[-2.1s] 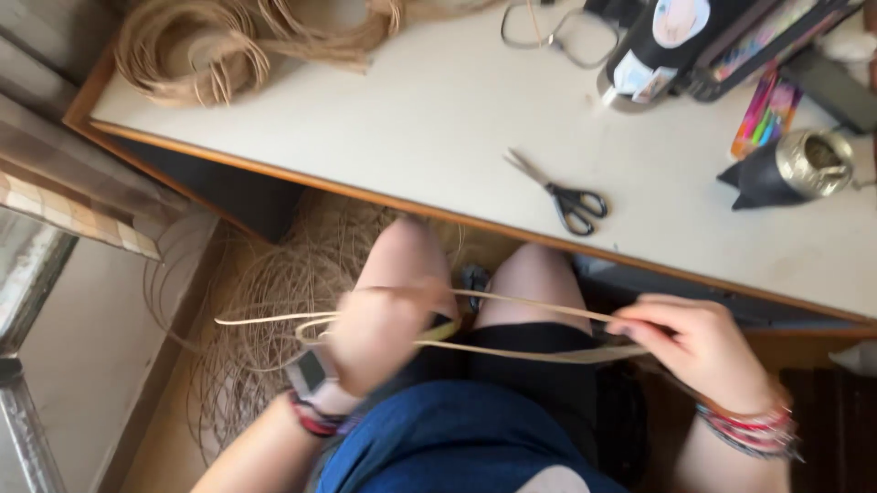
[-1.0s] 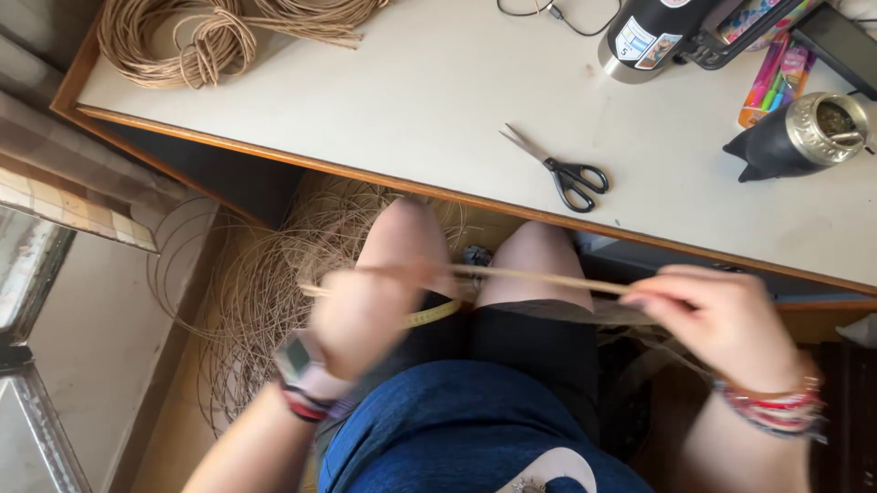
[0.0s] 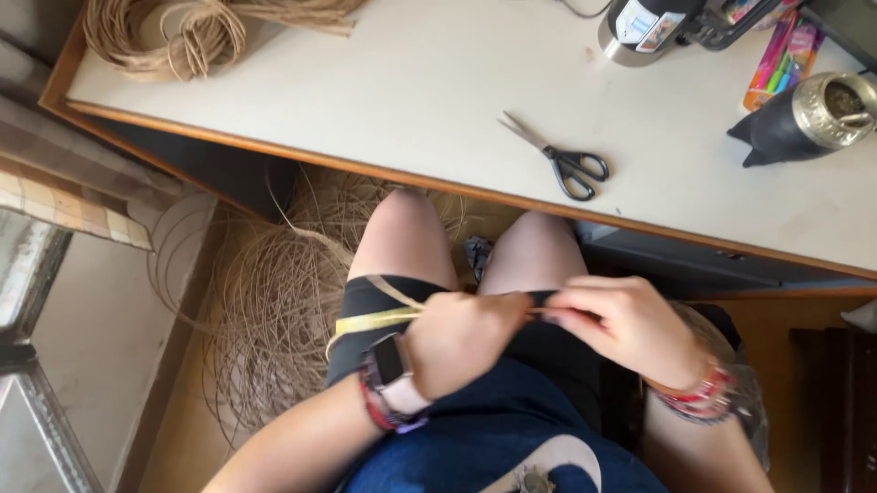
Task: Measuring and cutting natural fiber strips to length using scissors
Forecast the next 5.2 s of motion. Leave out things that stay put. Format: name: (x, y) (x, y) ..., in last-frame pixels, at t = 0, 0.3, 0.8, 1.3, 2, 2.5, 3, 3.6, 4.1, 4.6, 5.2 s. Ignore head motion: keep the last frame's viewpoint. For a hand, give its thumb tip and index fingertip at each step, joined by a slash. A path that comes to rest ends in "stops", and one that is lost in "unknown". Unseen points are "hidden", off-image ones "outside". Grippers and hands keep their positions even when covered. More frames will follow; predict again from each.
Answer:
black-handled scissors: (558, 156) (558, 156) (558, 156) (549, 162) (555, 311) (533, 319) (571, 161) stops
bunch of long tan fiber strips: (532, 312) (502, 274) (438, 317) (480, 270) (459, 253) (498, 318) (513, 279) (510, 218) (477, 237) (423, 283) (504, 309)
left hand: (521, 321)/(516, 304) (379, 276)/(391, 275) (550, 339)/(554, 285) (469, 283)/(471, 287) (440, 276)/(440, 278) (493, 328)/(491, 351) (498, 295)/(502, 314) (503, 222)/(523, 213) (406, 177)/(434, 185) (530, 322)/(519, 274) (491, 328)/(487, 262)
right hand: (554, 311)/(551, 316) (635, 310)/(625, 309) (548, 317)/(552, 325) (561, 206)/(566, 156) (563, 340)/(543, 306) (537, 360)/(516, 338) (586, 187)/(586, 167) (513, 243)/(491, 247) (526, 269)/(526, 298) (547, 302)/(548, 313) (576, 316)/(576, 318)

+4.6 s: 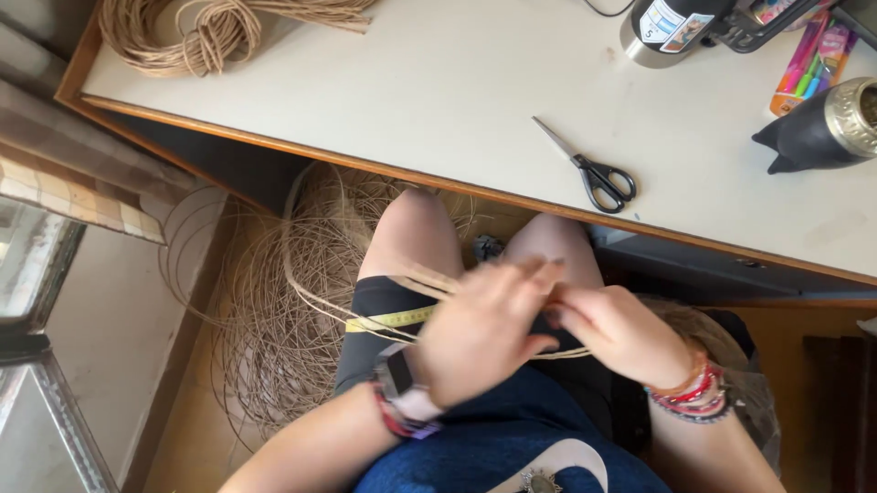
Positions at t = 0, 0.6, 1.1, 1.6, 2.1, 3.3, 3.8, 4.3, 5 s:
bunch of long tan fiber strips: (436, 288) (517, 316) (494, 292) (510, 250) (528, 265) (518, 280) (517, 274) (524, 272) (521, 304)
left hand: (543, 330)/(534, 282) (503, 335)/(501, 269) (424, 301)/(415, 260) (402, 281)/(382, 266) (411, 271)/(396, 276) (446, 308)/(441, 279) (433, 303)/(423, 279) (427, 295)/(412, 283) (494, 314)/(476, 284)
right hand: (560, 310)/(560, 321) (590, 325)/(589, 326) (626, 313)/(630, 321) (664, 310)/(676, 324) (676, 298)/(693, 316) (636, 309)/(637, 313) (645, 308)/(647, 316) (653, 308)/(659, 316) (597, 312)/(601, 313)

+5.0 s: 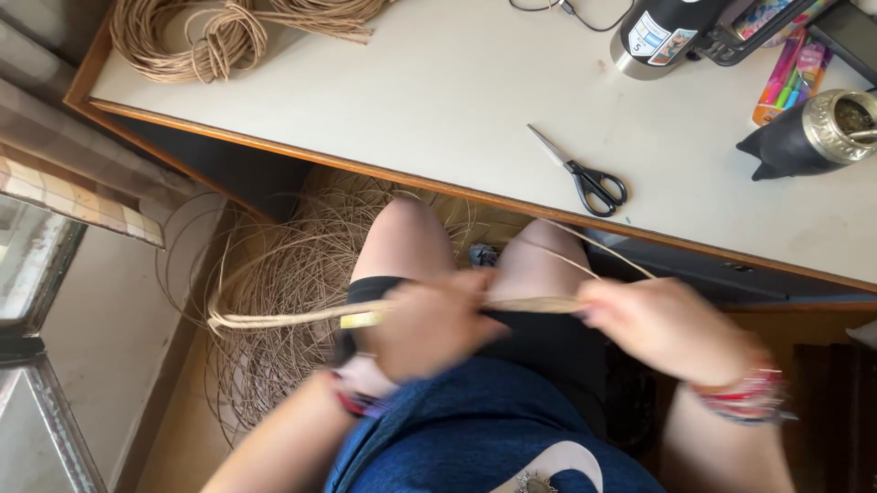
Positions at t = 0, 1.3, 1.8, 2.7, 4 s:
black-handled scissors: (578, 171) (578, 171) (578, 171) (578, 173) (549, 263)
bunch of long tan fiber strips: (521, 304) (522, 297) (527, 305) (513, 266) (498, 257)
left hand: (494, 313)/(476, 284) (466, 300)/(467, 296) (516, 313)/(497, 310) (498, 282)/(496, 287) (486, 272)/(486, 300)
right hand: (594, 312)/(598, 313) (586, 306)/(590, 312) (558, 313)/(560, 315) (594, 210)/(599, 171) (558, 297)/(536, 290)

